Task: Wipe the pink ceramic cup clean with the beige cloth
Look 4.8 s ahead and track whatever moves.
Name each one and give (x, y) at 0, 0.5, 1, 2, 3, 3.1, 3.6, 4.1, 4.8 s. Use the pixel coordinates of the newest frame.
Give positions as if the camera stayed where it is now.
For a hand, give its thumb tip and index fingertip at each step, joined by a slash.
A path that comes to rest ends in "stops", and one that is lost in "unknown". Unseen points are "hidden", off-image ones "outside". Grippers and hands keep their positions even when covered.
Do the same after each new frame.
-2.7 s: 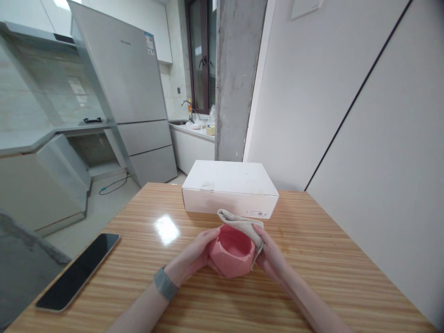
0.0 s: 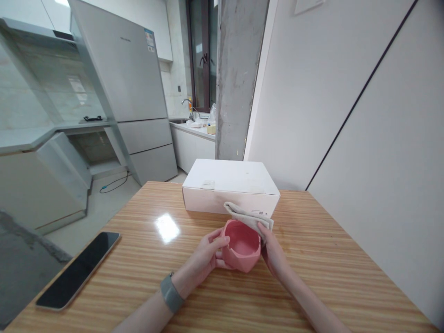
pink ceramic cup: (241, 245) (233, 237) (237, 248) (237, 242) (235, 232) (236, 233) (234, 236) (226, 233) (233, 236)
beige cloth: (251, 218) (250, 222) (250, 224) (252, 220) (255, 227) (256, 227) (255, 228) (251, 231) (255, 229)
left hand: (231, 238)/(233, 230) (232, 243)/(227, 221) (226, 236)/(231, 233) (228, 249)/(233, 229) (218, 227)/(222, 217) (221, 229)/(223, 216) (223, 237)/(222, 214) (227, 235)/(211, 213) (222, 236)/(223, 221)
right hand: (257, 220)/(246, 218) (251, 229)/(247, 217) (256, 224)/(246, 221) (258, 219)/(241, 222) (258, 223)/(249, 219) (259, 222)/(248, 219) (259, 224)/(245, 219) (253, 232)/(244, 225) (259, 225)/(245, 219)

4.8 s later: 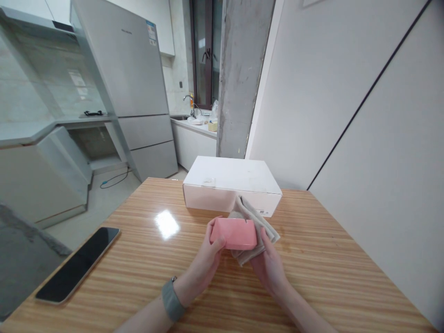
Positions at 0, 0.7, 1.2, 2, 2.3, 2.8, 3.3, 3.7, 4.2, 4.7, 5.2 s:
left hand: (224, 234)/(224, 219) (233, 240)/(214, 211) (225, 228)/(222, 212) (227, 233)/(214, 212) (215, 221)/(217, 211) (222, 228)/(223, 216) (229, 238)/(224, 219) (228, 232)/(215, 219) (224, 228)/(222, 211) (224, 229)/(228, 219) (228, 229)/(233, 219)
right hand: (261, 224)/(247, 217) (256, 233)/(247, 224) (262, 223)/(249, 218) (252, 236)/(247, 226) (256, 229)/(249, 222) (257, 227)/(242, 220) (259, 223)/(245, 220) (256, 231)/(246, 224) (263, 223)/(251, 217) (260, 229)/(250, 221) (265, 221)/(256, 216)

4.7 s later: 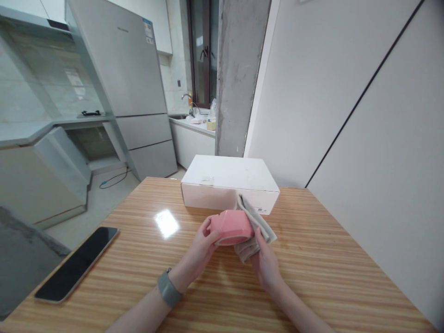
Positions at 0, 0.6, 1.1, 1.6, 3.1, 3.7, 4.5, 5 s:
pink ceramic cup: (232, 228) (239, 229) (231, 243) (232, 242) (233, 246) (240, 241) stops
beige cloth: (255, 228) (261, 224) (249, 231) hidden (246, 226) (253, 223) stops
left hand: (221, 227)/(225, 216) (225, 227)/(230, 216) (229, 247)/(225, 209) (223, 232)/(227, 214) (224, 230)/(238, 232) (236, 248)/(232, 224) (242, 263)/(232, 221) (238, 255)/(225, 216)

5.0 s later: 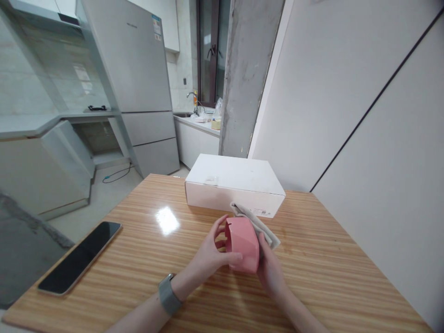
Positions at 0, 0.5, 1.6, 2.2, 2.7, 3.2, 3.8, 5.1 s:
left hand: (243, 258)/(229, 218) (224, 228)/(235, 226) (235, 245)/(226, 220) (247, 268)/(228, 216) (238, 250)/(230, 220) (250, 267)/(226, 215) (239, 248)/(229, 220) (230, 233)/(229, 222)
right hand: (259, 230)/(242, 224) (255, 234)/(246, 219) (254, 236)/(247, 221) (260, 229)/(246, 220) (258, 235)/(249, 220) (261, 229)/(246, 223) (257, 238)/(249, 222) (253, 243)/(245, 227)

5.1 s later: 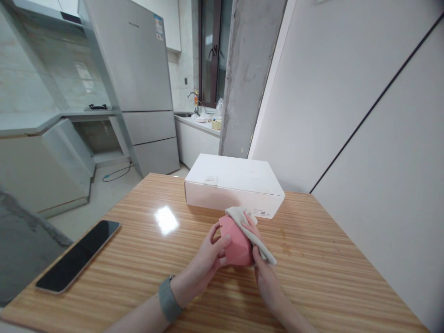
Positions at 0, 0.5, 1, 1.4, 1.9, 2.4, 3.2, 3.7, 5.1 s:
pink ceramic cup: (235, 240) (239, 238) (234, 241) (236, 236) (237, 238) (231, 235) (230, 231) (237, 239) (222, 224)
beige cloth: (250, 233) (260, 231) (249, 234) (265, 226) (253, 232) (250, 236) (262, 230) (254, 230) (249, 240)
left hand: (229, 234)/(228, 223) (246, 269)/(224, 214) (224, 227)/(243, 244) (219, 221)/(246, 239) (234, 238)/(232, 223) (225, 228)/(234, 231) (219, 221)/(234, 224) (233, 236)/(239, 225) (227, 229)/(212, 209)
right hand: (252, 244)/(244, 227) (259, 232)/(250, 221) (251, 251)/(240, 234) (271, 223)/(259, 214) (256, 230)/(242, 222) (253, 238)/(245, 226) (272, 225)/(260, 219) (256, 231)/(244, 221) (257, 231)/(241, 228)

